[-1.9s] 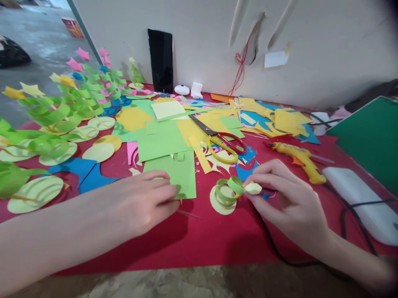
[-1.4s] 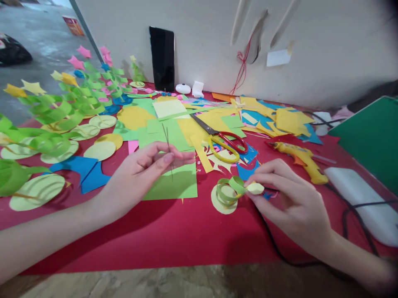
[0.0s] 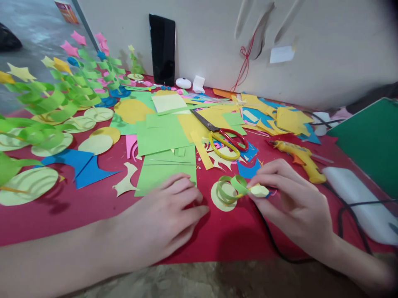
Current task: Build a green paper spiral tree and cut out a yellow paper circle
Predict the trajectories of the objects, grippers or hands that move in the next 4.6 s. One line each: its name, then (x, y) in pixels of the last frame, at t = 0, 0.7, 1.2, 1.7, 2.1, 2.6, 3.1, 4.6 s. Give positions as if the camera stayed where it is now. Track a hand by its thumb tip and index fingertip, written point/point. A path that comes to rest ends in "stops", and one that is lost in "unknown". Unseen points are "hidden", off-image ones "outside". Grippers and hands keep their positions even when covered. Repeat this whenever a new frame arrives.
left hand: (199, 217)/(210, 214) (208, 223)/(218, 213) (209, 219)/(216, 205) stops

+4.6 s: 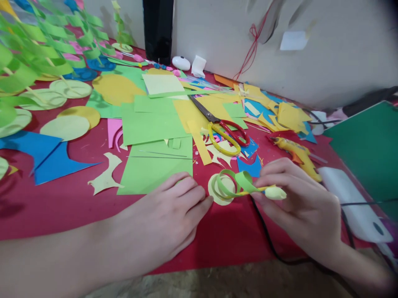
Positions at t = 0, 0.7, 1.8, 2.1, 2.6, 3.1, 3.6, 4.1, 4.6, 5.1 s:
green paper spiral tree with pale yellow star and round base: (237, 185) (236, 185) (171, 95) (169, 105) (152, 114) (151, 119) stops
left hand: (205, 221)/(212, 203) (202, 216)/(215, 206) (193, 175)/(184, 146) (199, 180)/(190, 149) (176, 191)/(180, 170) (138, 141)/(144, 147) (134, 130)/(154, 128) (136, 132)/(159, 127) (136, 133)/(158, 127) (136, 135)/(158, 127)
right hand: (256, 191)/(257, 190) (256, 193)/(256, 190) (183, 78)/(193, 86) (181, 87)/(189, 94) (162, 98)/(171, 101) (157, 111)/(168, 114) (156, 111)/(165, 114) (155, 111)/(164, 113) (156, 108)/(160, 108) (158, 108)/(160, 108)

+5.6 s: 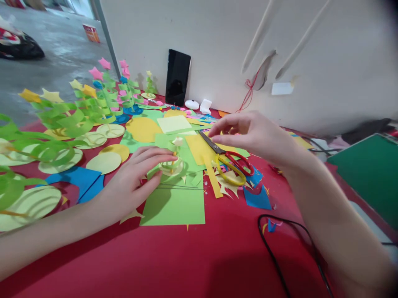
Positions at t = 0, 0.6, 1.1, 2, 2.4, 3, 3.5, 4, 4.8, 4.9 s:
small blue paper scrap: (271, 227) (271, 227) (272, 231) (216, 206) (201, 199) (205, 197) (209, 199) (207, 201) stops
right hand: (214, 142)/(211, 143) (287, 232)/(274, 231) (282, 232)/(270, 231) (216, 198)/(219, 205) (201, 201)/(203, 203) (204, 200)/(205, 204) (210, 202)/(212, 215) (210, 205)/(199, 208) (207, 202)/(198, 205) (208, 203)/(197, 205)

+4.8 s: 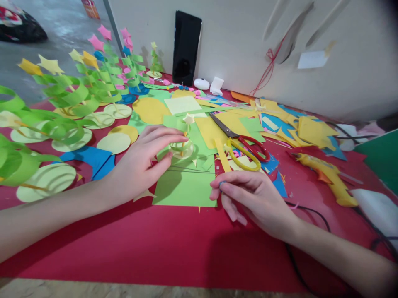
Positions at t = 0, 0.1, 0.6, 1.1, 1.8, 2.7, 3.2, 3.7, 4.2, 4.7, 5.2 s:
small blue paper scrap: (221, 185) (222, 183) (226, 185) (226, 190) (219, 191) (220, 190) (219, 189) (217, 186) (221, 187) (218, 194) (211, 186)
right hand: (222, 185)/(212, 187) (223, 186)/(212, 187) (224, 187)/(217, 193) (222, 192)/(217, 199) (220, 186)/(211, 189) (219, 186)/(211, 188) (219, 186)/(210, 190) (218, 187)/(207, 185) (219, 189)/(209, 186) (215, 198)/(205, 190) (211, 201)/(200, 194)

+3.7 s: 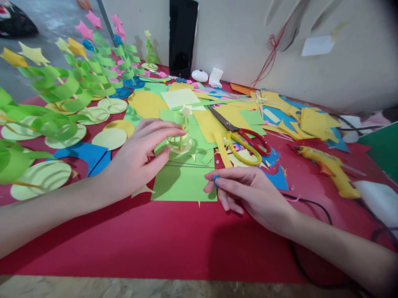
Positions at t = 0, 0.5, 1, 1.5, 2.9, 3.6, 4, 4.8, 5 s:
right hand: (217, 181)/(206, 180) (218, 184)/(208, 180) (214, 193)/(204, 184) (210, 196)/(199, 189) (211, 185)/(203, 170) (212, 188)/(206, 177) (213, 185)/(207, 180) (216, 179)/(225, 182) (216, 177)/(218, 184)

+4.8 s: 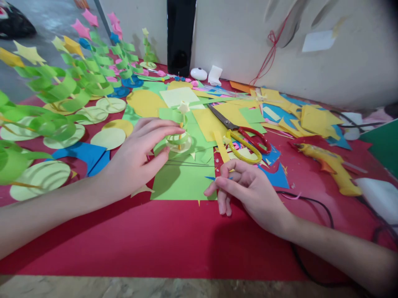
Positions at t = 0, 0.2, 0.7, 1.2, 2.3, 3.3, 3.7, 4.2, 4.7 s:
small blue paper scrap: (211, 179) (211, 182) (210, 174) (215, 172) (220, 172) (217, 178) (216, 180) hidden hidden
right hand: (216, 178)/(225, 181) (216, 176)/(218, 183) (217, 177)/(211, 175) (219, 176)/(216, 175) (220, 174)/(216, 170) (216, 178)/(210, 185) (216, 179)/(208, 181) (213, 181)/(205, 183) (211, 190)/(205, 198)

